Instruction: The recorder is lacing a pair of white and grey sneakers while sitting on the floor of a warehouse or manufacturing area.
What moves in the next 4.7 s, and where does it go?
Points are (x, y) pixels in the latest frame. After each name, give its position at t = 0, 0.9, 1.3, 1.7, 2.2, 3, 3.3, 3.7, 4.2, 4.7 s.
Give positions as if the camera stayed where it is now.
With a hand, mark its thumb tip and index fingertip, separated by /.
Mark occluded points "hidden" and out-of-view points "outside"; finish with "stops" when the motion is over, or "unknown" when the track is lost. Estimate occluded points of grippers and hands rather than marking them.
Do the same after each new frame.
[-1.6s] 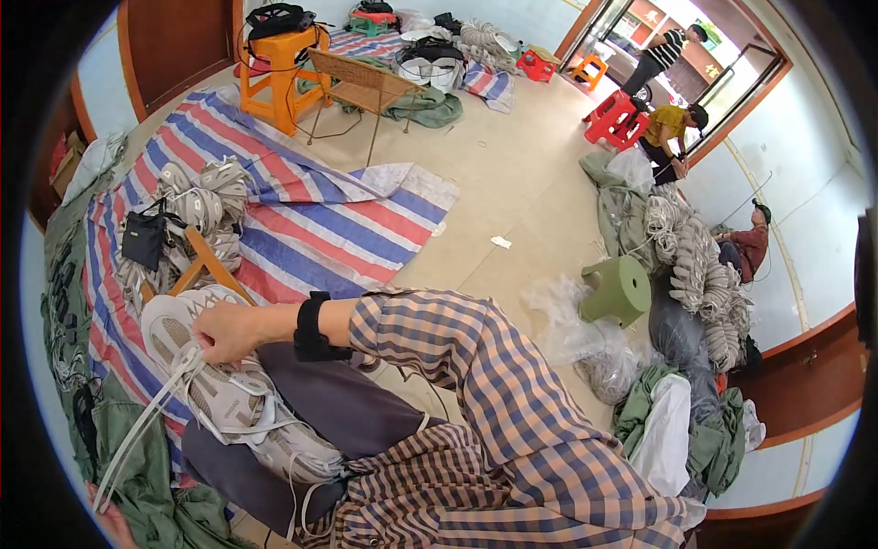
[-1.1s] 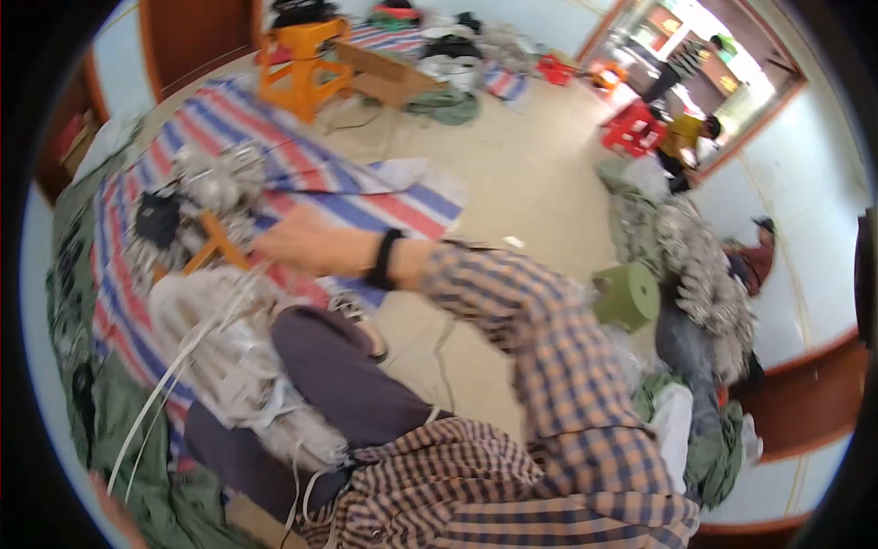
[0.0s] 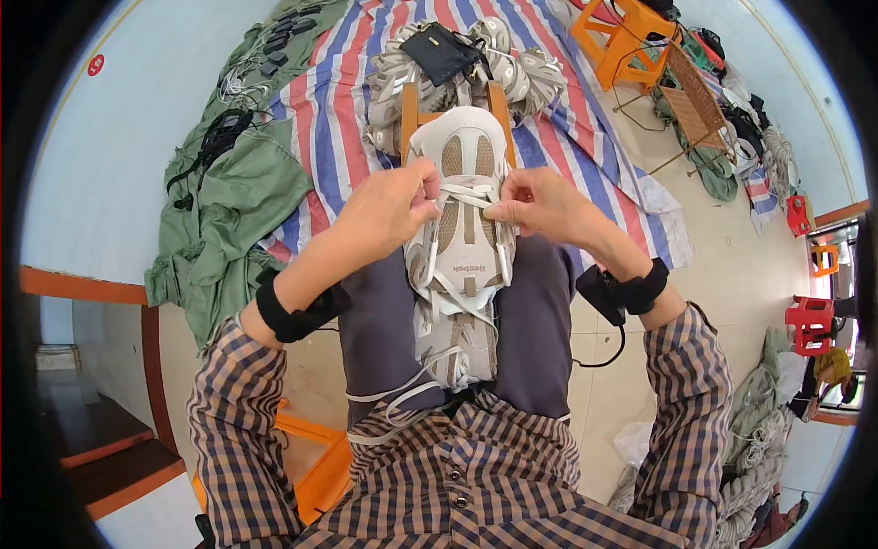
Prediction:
white and grey sneaker upper: (462, 203) (453, 204) (452, 201) (444, 197) (451, 200) (463, 202) (460, 205) (465, 199) (459, 201) (460, 205)
flat white shoelace: (464, 195) (455, 193) (457, 192) (447, 189) (450, 190) (468, 190) (460, 195) (462, 191) (493, 239) (476, 206)
left hand: (429, 207)/(425, 192) (426, 249)/(451, 231) (437, 244)/(474, 229) (435, 244)/(470, 226) (435, 246)/(448, 234) (427, 250)/(415, 182) (419, 234)/(407, 197) (418, 210)/(413, 205) (521, 407)/(538, 392) (421, 353)/(437, 342)
right hand: (492, 210)/(512, 214) (471, 209)/(490, 214) (483, 222)/(490, 208) (483, 216)/(490, 205) (474, 228)/(485, 237) (493, 251)/(499, 197) (501, 255)/(509, 200) (506, 249)/(515, 195) (503, 268)/(498, 222) (564, 188)/(562, 161)

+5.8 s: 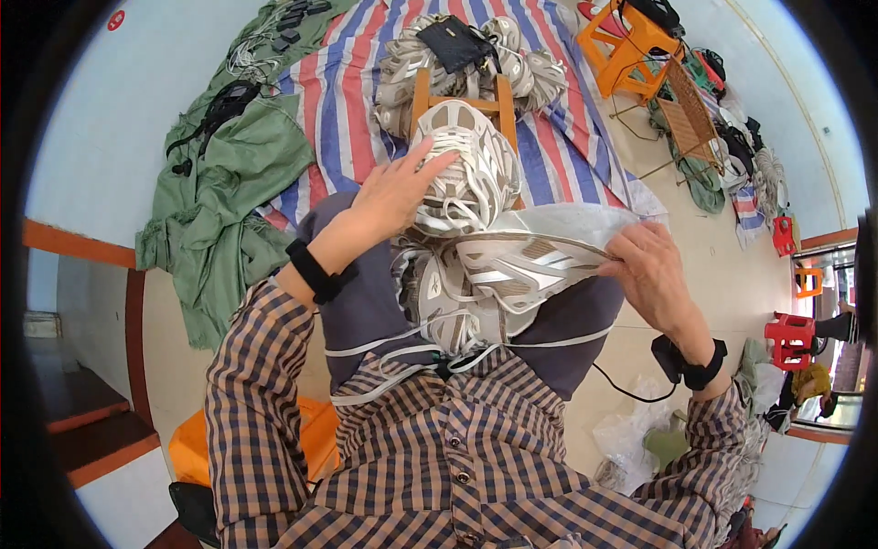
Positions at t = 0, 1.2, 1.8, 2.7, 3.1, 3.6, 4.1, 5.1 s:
white and grey sneaker upper: (542, 254) (543, 258) (542, 270) (576, 261) (576, 261) hidden hidden hidden
white and grey sneaker upper: (464, 167) (460, 178) (460, 178) (464, 187) (466, 187) (474, 197) (473, 190) (489, 186)
flat white shoelace: (460, 162) (460, 162) (460, 162) (460, 162) (486, 199) (488, 216) (498, 199) (482, 181)
left hand: (410, 195)/(454, 155) (438, 339)/(464, 324) (481, 363)/(511, 347) (459, 248)/(403, 192) (447, 262)/(408, 190) (433, 263)/(423, 196) (426, 225)/(418, 209) (429, 221)/(415, 216)
right hand: (602, 270)/(609, 256) (574, 286)/(564, 268) (560, 319)/(564, 316) (506, 244)/(520, 242) (505, 247)/(516, 252) (507, 263)/(517, 263) (502, 238)/(513, 224) (483, 170)/(490, 157)

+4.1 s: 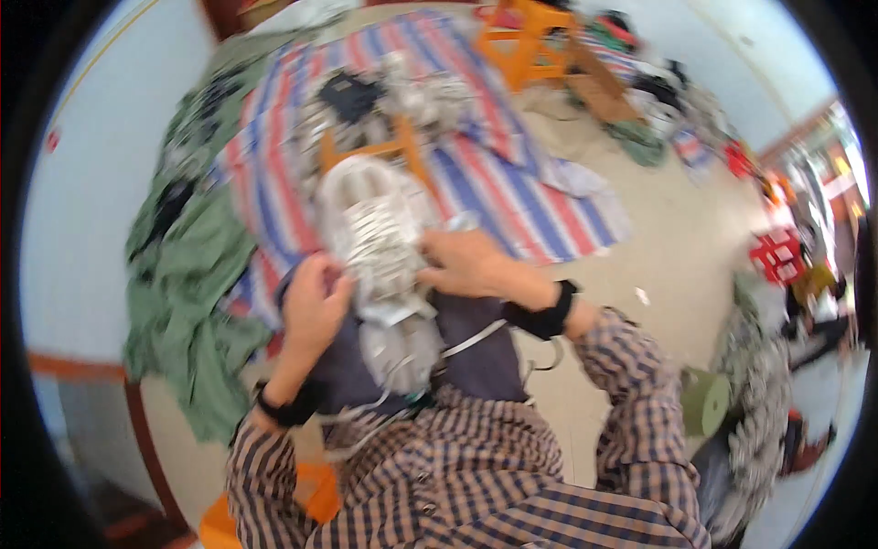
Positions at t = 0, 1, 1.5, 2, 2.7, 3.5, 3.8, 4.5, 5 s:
flat white shoelace: (380, 244) (389, 226) (359, 218) (334, 256) (374, 240) (453, 221) (534, 179) (334, 244) (265, 278)
left hand: (345, 282)/(334, 270) (337, 281)/(326, 280) (331, 285)/(334, 301) (283, 279)/(300, 295) (326, 310)/(320, 296) (343, 293)/(334, 279) (364, 274)/(352, 269) (350, 285)/(342, 297) (131, 396)/(157, 409)
right hand: (420, 271)/(430, 254) (383, 213)/(385, 200) (403, 188)/(401, 187) (570, 85)/(560, 99) (390, 256)/(393, 242) (439, 224)/(459, 217) (556, 178)/(545, 191) (476, 247)/(467, 238) (434, 247)/(431, 246)

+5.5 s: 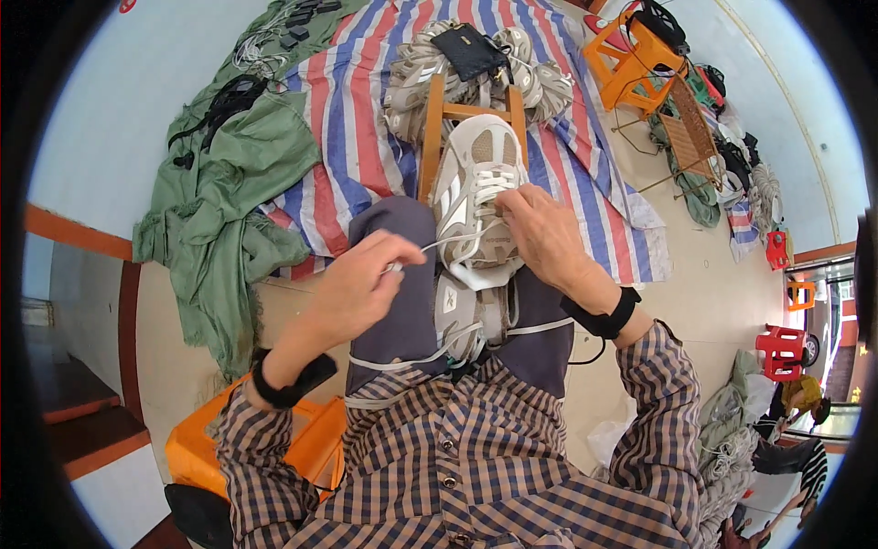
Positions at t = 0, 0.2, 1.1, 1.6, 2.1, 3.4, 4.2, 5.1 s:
left hand: (401, 278)/(412, 255) (480, 234)/(481, 213) (448, 232)/(472, 207) (446, 301)/(451, 288) (480, 233)/(483, 215) (463, 255)/(457, 244) (273, 257)/(273, 277) (461, 215)/(473, 194)
right hand: (516, 217)/(509, 203) (513, 223)/(507, 206) (480, 220)/(481, 191) (520, 228)/(520, 214) (537, 243)/(557, 242) (516, 247)/(519, 218) (526, 256)/(528, 210) (494, 210)/(496, 200)

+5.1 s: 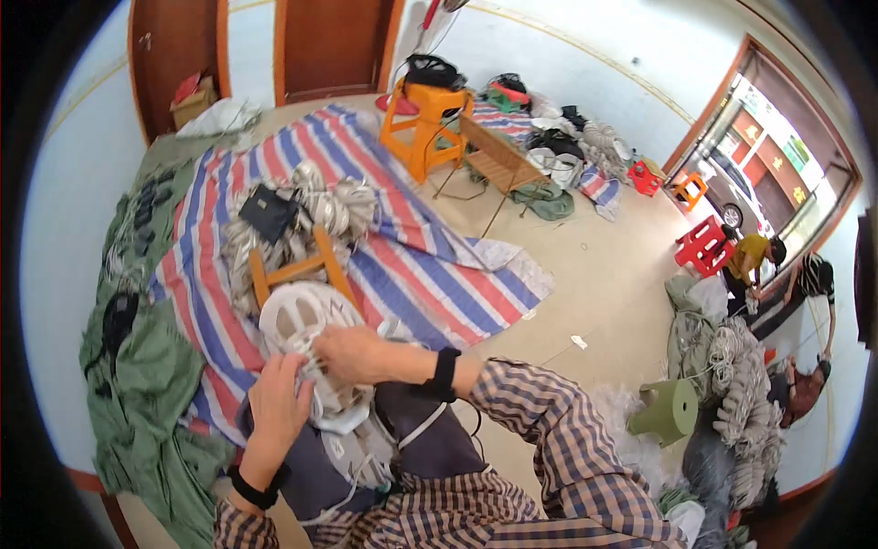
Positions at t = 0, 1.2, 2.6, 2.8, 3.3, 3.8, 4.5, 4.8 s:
left hand: (304, 382)/(302, 363) (303, 371)/(298, 359) (298, 396)/(298, 399) (268, 434)/(269, 443) (169, 452)/(174, 461) (169, 458)/(175, 465) (261, 442)/(258, 426) (306, 362)/(306, 351)
right hand: (334, 359)/(332, 349) (314, 382)/(306, 370) (361, 326)/(364, 319) (384, 298)/(392, 291) (469, 222)/(457, 239) (488, 208)/(491, 220) (430, 326)/(426, 321) (339, 343)/(335, 339)

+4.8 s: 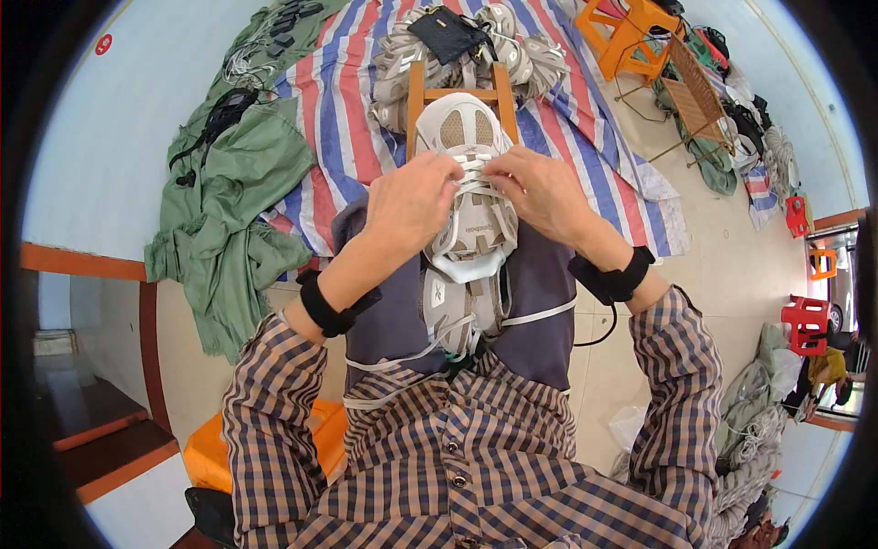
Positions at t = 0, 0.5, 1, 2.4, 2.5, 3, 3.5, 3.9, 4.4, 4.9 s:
left hand: (449, 183)/(454, 171) (454, 198)/(445, 189) (455, 181)/(450, 177) (214, 239)/(220, 255) (208, 291)/(216, 309) (203, 301)/(207, 315) (374, 230)/(382, 205) (458, 167)/(461, 154) (462, 167)/(459, 158) (453, 183)/(449, 161)
right hand: (498, 178)/(494, 172) (489, 183)/(486, 171) (480, 169)/(473, 148) (789, 161)/(785, 147) (771, 180)/(765, 171) (585, 210)/(583, 202) (493, 171)/(496, 161) (489, 170)/(489, 156) (508, 169)/(506, 153) (509, 182)/(502, 168)

